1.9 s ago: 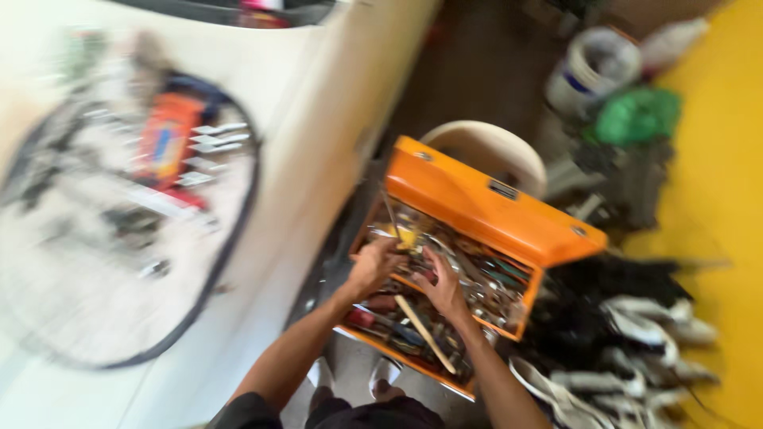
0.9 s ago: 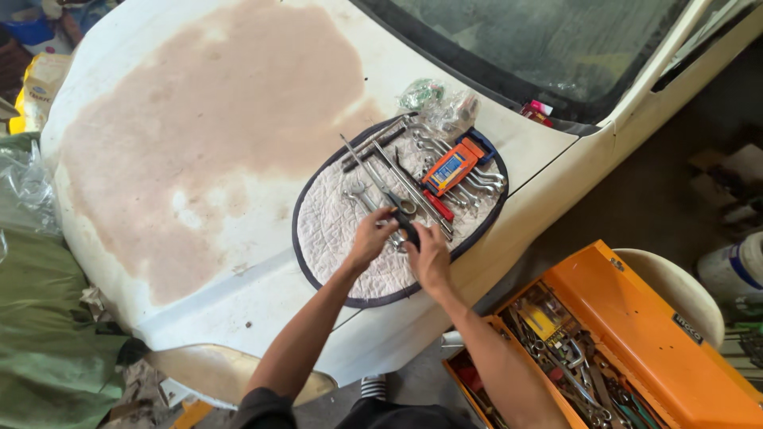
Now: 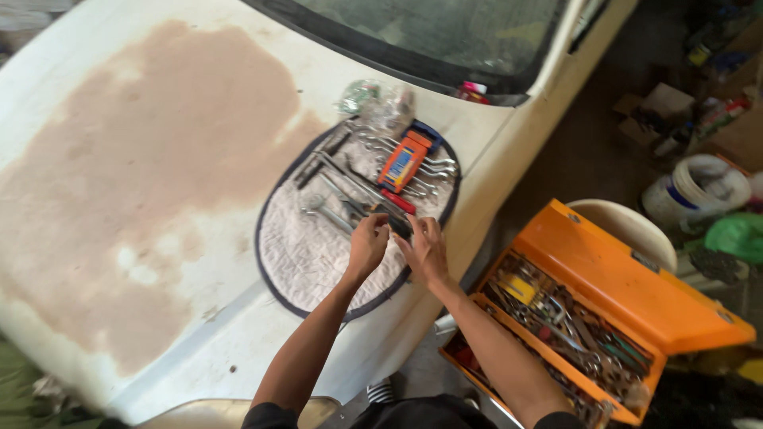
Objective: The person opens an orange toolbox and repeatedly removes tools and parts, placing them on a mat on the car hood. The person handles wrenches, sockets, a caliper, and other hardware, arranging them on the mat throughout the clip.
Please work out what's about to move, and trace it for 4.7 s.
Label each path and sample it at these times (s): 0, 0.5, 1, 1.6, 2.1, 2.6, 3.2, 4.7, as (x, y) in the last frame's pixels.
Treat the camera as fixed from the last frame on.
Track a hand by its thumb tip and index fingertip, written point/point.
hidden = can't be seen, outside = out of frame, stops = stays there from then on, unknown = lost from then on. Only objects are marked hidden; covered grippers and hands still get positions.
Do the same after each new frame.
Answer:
black-handled screwdriver: (385, 214) (357, 222) stops
small combination wrench: hidden hidden hidden hidden (530, 333) (553, 312) (466, 256) (325, 238)
left hand: (385, 226)/(386, 216) (507, 278)/(510, 270) (527, 313)/(526, 309) (508, 326)/(510, 327) (513, 327)/(513, 323) (542, 310)/(538, 304) (456, 249)/(456, 248) (419, 228)/(410, 195)
right hand: (398, 241)/(408, 216) (527, 287)/(535, 297) (593, 350)/(594, 359) (555, 348)/(550, 343) (553, 348)/(551, 346) (563, 320)/(564, 313) (478, 289)/(474, 275) (447, 263)/(457, 236)

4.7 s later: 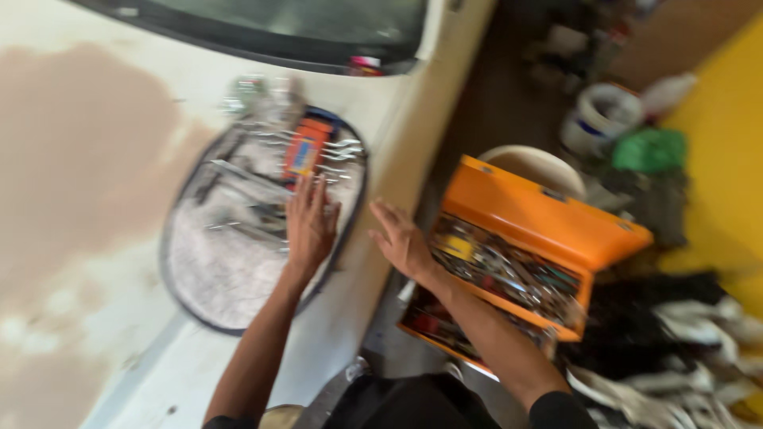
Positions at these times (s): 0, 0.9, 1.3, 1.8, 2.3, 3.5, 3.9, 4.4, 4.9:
long chrome ring wrench: (483, 276) (483, 276) (483, 276) (479, 277) (471, 282) (528, 259) (509, 256) (385, 230) (299, 187)
left hand: (338, 204)/(320, 175) (492, 266)/(495, 257) (487, 265)/(491, 258) (452, 268)/(451, 257) (443, 269)/(440, 263) (489, 231)/(490, 234) (465, 228)/(469, 228) (341, 216)/(344, 213) (273, 168)/(256, 157)
right hand: (372, 231)/(375, 203) (576, 288)/(579, 269) (562, 292)/(561, 282) (510, 289)/(509, 282) (507, 282)/(504, 277) (576, 282)/(580, 274) (563, 280)/(565, 266) (433, 254)/(432, 237) (342, 213)/(342, 201)

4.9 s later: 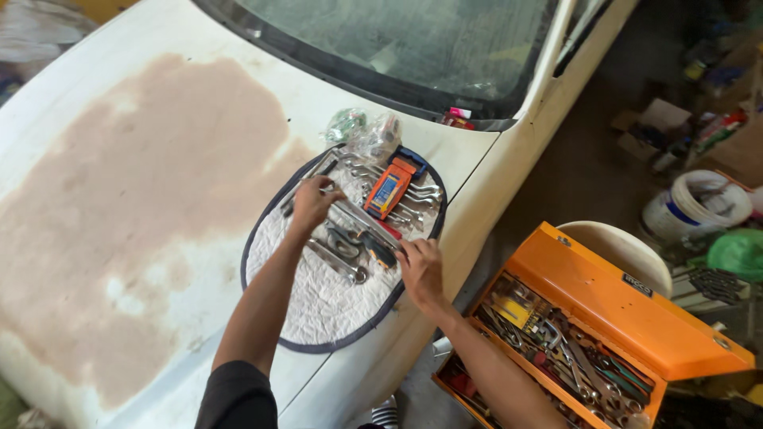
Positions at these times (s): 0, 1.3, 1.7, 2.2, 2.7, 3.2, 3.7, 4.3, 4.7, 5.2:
long chrome ring wrench: (361, 218) (343, 215) stops
large rusty ring wrench: (582, 361) (582, 361) (582, 361) (582, 361) (582, 361) (582, 361) (582, 361) (582, 361) (582, 361) (567, 345)
left hand: (342, 195)/(329, 181) (426, 226)/(425, 220) (527, 274)/(529, 264) (614, 319)/(619, 309) (601, 313)/(600, 308) (569, 305)/(571, 301) (552, 334)/(555, 332) (530, 337)/(532, 337) (524, 338)/(525, 337) (522, 339)/(523, 338)
right hand: (397, 253)/(400, 242) (432, 253)/(435, 243) (557, 303)/(562, 294) (686, 377)/(691, 366) (672, 375)/(673, 365) (642, 364)/(642, 356) (597, 378)/(599, 370) (550, 370)/(553, 369) (546, 342)/(550, 340) (561, 365)/(571, 358)

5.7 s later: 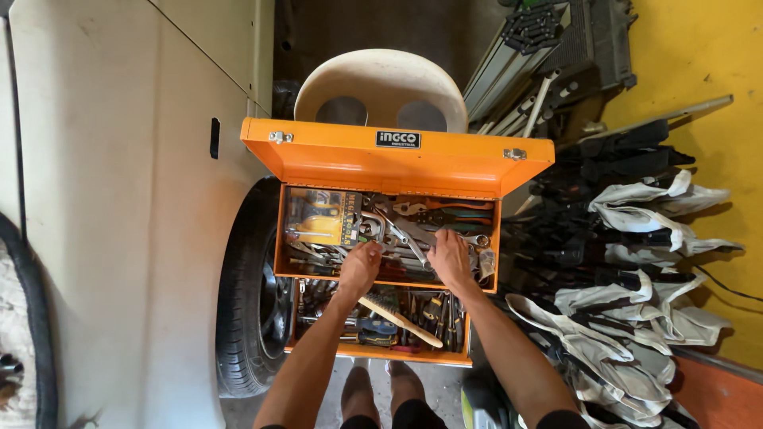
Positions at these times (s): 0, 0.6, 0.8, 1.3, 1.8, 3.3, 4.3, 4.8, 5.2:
large rusty ring wrench: (422, 235) (434, 240) (434, 247) (344, 296) (74, 406) outside outside stops
left hand: (376, 254)/(378, 249) (380, 255)/(381, 248) (377, 251)/(375, 243) (330, 297)/(343, 283) (49, 382)/(84, 355) outside (308, 287)/(267, 236) (331, 253)/(290, 199) (309, 255)/(296, 225)
right hand: (433, 249)/(439, 236) (453, 254)/(455, 241) (456, 268)/(459, 252) (374, 319)/(376, 290) outside/(143, 387) outside (486, 312)/(532, 265) (507, 294)/(553, 249) (455, 276)/(471, 242)

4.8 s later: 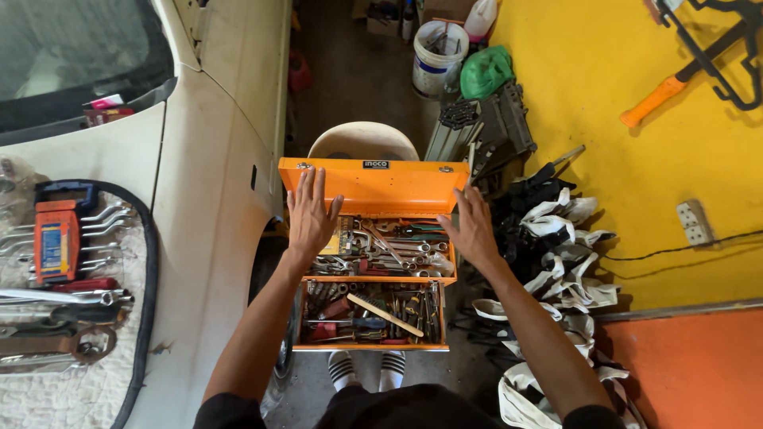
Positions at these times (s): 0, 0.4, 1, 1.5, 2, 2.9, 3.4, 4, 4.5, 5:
yellow tool blister pack: (333, 236) (333, 236) (320, 236) (323, 240) (323, 240) (334, 255) (221, 293) (92, 367) (76, 371) (39, 410)
left hand: (340, 196)/(319, 168) (325, 213)/(317, 197) (307, 252)/(305, 240) (306, 261)/(304, 255) (289, 267)/(289, 261) (299, 265)/(298, 253) (167, 322)/(164, 303) (12, 405)/(16, 389) outside (87, 307)/(76, 296)
right hand: (440, 218)/(458, 188) (414, 229)/(421, 209) (355, 245)/(357, 241) (347, 241)/(348, 236) (341, 244)/(341, 232) (371, 259)/(365, 246) (258, 304)/(244, 284) (131, 377)/(125, 371) (140, 365)/(144, 361) (185, 330)/(185, 308)

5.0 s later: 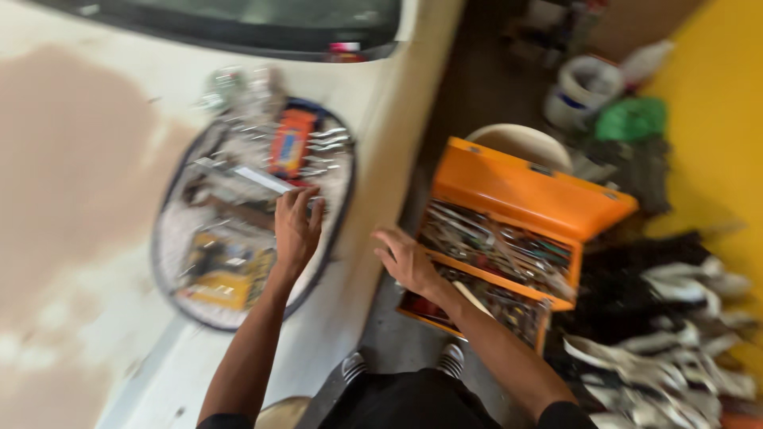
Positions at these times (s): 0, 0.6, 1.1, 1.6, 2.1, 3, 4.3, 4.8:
long chrome socket bar: (459, 222) (459, 222) (459, 222) (459, 222) (459, 222) (458, 213) (343, 200) (235, 221)
left hand: (322, 202)/(317, 191) (480, 193)/(475, 165) (494, 209)/(493, 184) (479, 214)/(480, 203) (462, 243)/(462, 238) (450, 239)/(448, 236) (331, 190)/(325, 181) (208, 205)/(198, 203)
right hand: (376, 250)/(378, 233) (570, 229)/(599, 201) (577, 231)/(597, 207) (544, 240)/(546, 232) (500, 260)/(503, 255) (476, 238)/(476, 237) (388, 244)/(387, 230) (292, 248)/(285, 238)

